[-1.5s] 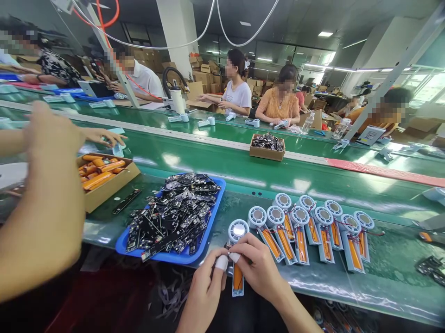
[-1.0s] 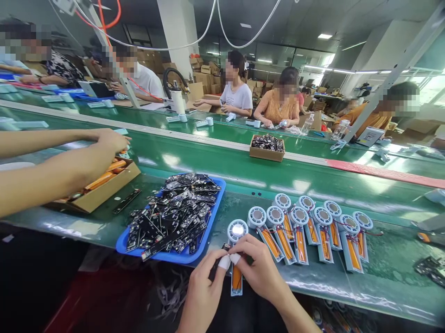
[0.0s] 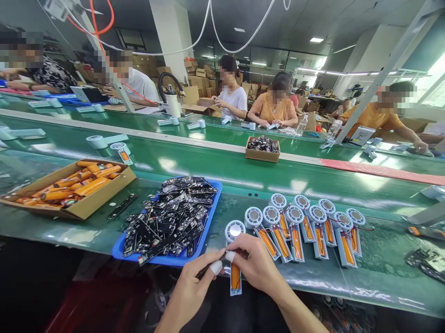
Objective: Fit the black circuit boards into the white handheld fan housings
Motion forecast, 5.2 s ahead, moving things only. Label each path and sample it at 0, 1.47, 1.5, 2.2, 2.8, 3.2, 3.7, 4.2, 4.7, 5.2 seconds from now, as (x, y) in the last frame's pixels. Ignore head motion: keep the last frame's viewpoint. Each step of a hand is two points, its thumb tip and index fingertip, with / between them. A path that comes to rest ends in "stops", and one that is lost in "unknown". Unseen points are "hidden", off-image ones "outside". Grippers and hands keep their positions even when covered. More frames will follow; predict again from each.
white fan housing with orange battery: (235, 252) (235, 250) (236, 250) (236, 251) (236, 252) (232, 255) (224, 245) (227, 243) (218, 241) (227, 254)
black circuit board: (210, 265) (214, 262) (214, 262) (212, 263) (212, 262) (246, 283) (250, 255) (248, 278) (238, 246) (233, 265)
left hand: (219, 261)/(227, 254) (215, 260)/(224, 249) (216, 260)/(224, 249) (218, 258)/(229, 251) (219, 257)/(227, 249) (235, 258)/(237, 253) (227, 252)/(224, 240) (228, 255)/(226, 239) (220, 248)/(218, 238) (221, 248)/(233, 242)
right hand: (229, 253)/(221, 255) (235, 248)/(224, 247) (235, 248)/(224, 247) (232, 249)/(221, 251) (229, 253)/(221, 253) (229, 254)/(231, 260) (245, 254)/(233, 250) (236, 255)/(241, 249) (248, 249)/(239, 250) (231, 262)/(240, 279)

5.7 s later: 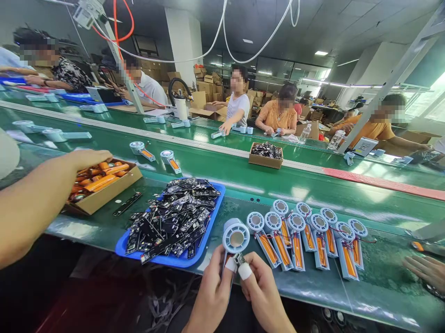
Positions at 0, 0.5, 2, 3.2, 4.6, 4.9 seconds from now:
white fan housing with orange battery: (233, 250) (233, 250) (235, 233) (228, 232) stops
black circuit board: (241, 264) (245, 272) (235, 246) (220, 241) stops
white fan housing with orange battery: (264, 239) (264, 239) (264, 239) (261, 247) (258, 251) (256, 250)
left hand: (233, 258)/(231, 244) (232, 257)/(233, 246) (193, 218)/(195, 222) (244, 268)/(242, 257) (240, 262)/(240, 280) (241, 266)/(244, 267)
right hand: (240, 265)/(237, 276) (239, 282)/(241, 256) (231, 259)/(238, 233) (257, 254)/(250, 255) (252, 256)/(246, 261) (249, 258)/(246, 265)

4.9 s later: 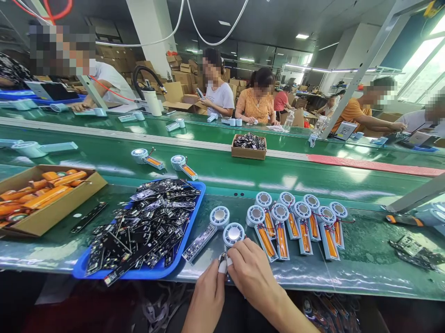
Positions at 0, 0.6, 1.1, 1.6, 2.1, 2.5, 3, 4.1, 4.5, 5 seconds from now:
white fan housing with orange battery: (236, 248) (237, 258) stops
black circuit board: (222, 263) (223, 264) (215, 257) (214, 263) (215, 263) (212, 264) (219, 259) (209, 265) (213, 262) (220, 262)
left hand: (224, 265)/(229, 265) (224, 268)/(227, 280) (209, 262)/(218, 243) (205, 278)/(233, 254) (212, 265)/(225, 254) (220, 258)/(225, 264) (216, 257)/(216, 248) (218, 263)/(226, 254) (212, 265)/(223, 245) (211, 269)/(228, 253)
right hand: (232, 255)/(228, 264) (233, 255)/(223, 258) (258, 257)/(249, 251) (238, 250)/(230, 252) (233, 252)/(221, 254) (230, 258)/(218, 261) (232, 252)/(226, 257) (232, 253)/(223, 252) (253, 266)/(232, 260) (228, 250)/(223, 249)

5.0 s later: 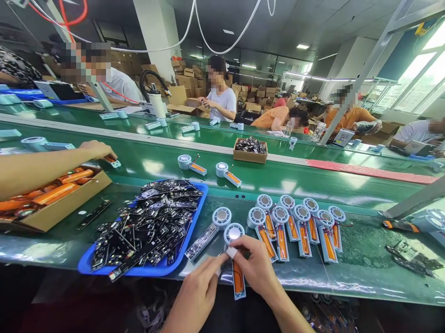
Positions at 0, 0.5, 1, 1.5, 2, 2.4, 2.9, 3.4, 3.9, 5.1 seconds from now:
white fan housing with orange battery: (236, 258) (236, 259) (235, 259) (236, 259) (238, 263) (227, 264) (228, 257) (224, 255) (227, 260) (227, 244)
black circuit board: (221, 261) (214, 265) (219, 265) (214, 268) (254, 282) (251, 271) (253, 263) (245, 284) (244, 287) (235, 254)
left hand: (213, 268)/(229, 253) (217, 264)/(221, 250) (217, 271)/(227, 254) (218, 264)/(231, 253) (237, 265)/(239, 260) (229, 258)/(232, 249) (232, 258)/(227, 247) (229, 257)/(224, 246) (232, 267)/(228, 247) (226, 254)/(223, 241)
right hand: (230, 249)/(225, 248) (233, 256)/(225, 259) (232, 258)/(222, 261) (232, 252)/(219, 257) (240, 258)/(238, 259) (245, 258)/(245, 252) (245, 270)/(245, 252) (239, 293)/(247, 289) (237, 261)/(240, 291) (242, 272)/(235, 242)

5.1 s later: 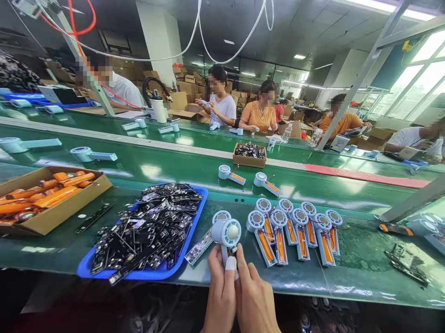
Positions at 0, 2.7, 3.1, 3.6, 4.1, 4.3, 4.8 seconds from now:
white fan housing with orange battery: (228, 246) (331, 186) stops
black circuit board: (235, 257) (334, 192) stops
white fan housing with orange battery: (231, 175) (231, 175) (235, 173) (228, 240) (228, 246) (225, 242) (219, 249)
white fan housing with orange battery: (267, 184) (273, 175) (245, 174) (242, 227) (246, 237) stops
black circuit board: hidden hidden hidden hidden hidden (160, 233) (171, 276)
left hand: (226, 257)/(223, 244) (220, 238)/(222, 229) (220, 236)/(225, 227) (168, 241)/(175, 235) (176, 239)/(174, 238) (172, 232)/(168, 233) (171, 253)/(170, 251)
right hand: (241, 275)/(234, 245) (267, 184)/(268, 182) (232, 183)/(236, 178) (230, 248)/(234, 242) (245, 262)/(238, 245) (229, 253)/(223, 251) (226, 254)/(216, 255)

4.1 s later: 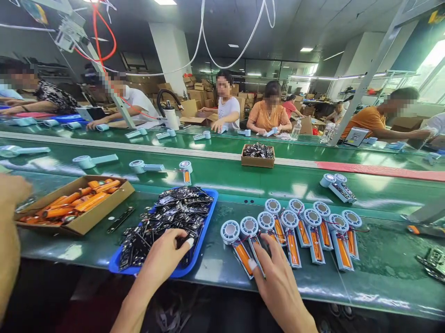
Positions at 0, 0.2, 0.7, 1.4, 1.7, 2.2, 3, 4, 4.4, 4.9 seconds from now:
white fan housing with orange battery: (238, 247) (235, 243) (229, 250) (224, 261) (224, 261) (223, 264) (223, 260) (223, 258) (223, 256) (217, 260)
black circuit board: hidden (174, 234) (185, 274) (201, 272) (196, 277) (199, 287) (202, 271) (207, 271) (209, 269) (206, 265)
left hand: (189, 239)/(187, 238) (185, 232)/(182, 233) (184, 253)/(184, 250) (219, 260)/(218, 272) (216, 266)/(219, 270) (207, 274)/(211, 265) (203, 271)/(208, 272) (203, 274)/(215, 276) (207, 274)/(219, 274) (203, 270)/(208, 254)
right hand: (255, 263)/(248, 246) (240, 254)/(233, 252) (236, 254)/(227, 255) (229, 271)/(216, 277) (221, 274)/(212, 271) (221, 268)/(209, 264) (223, 263)/(215, 266) (223, 261)/(211, 260) (222, 263)/(212, 264) (233, 253)/(220, 254)

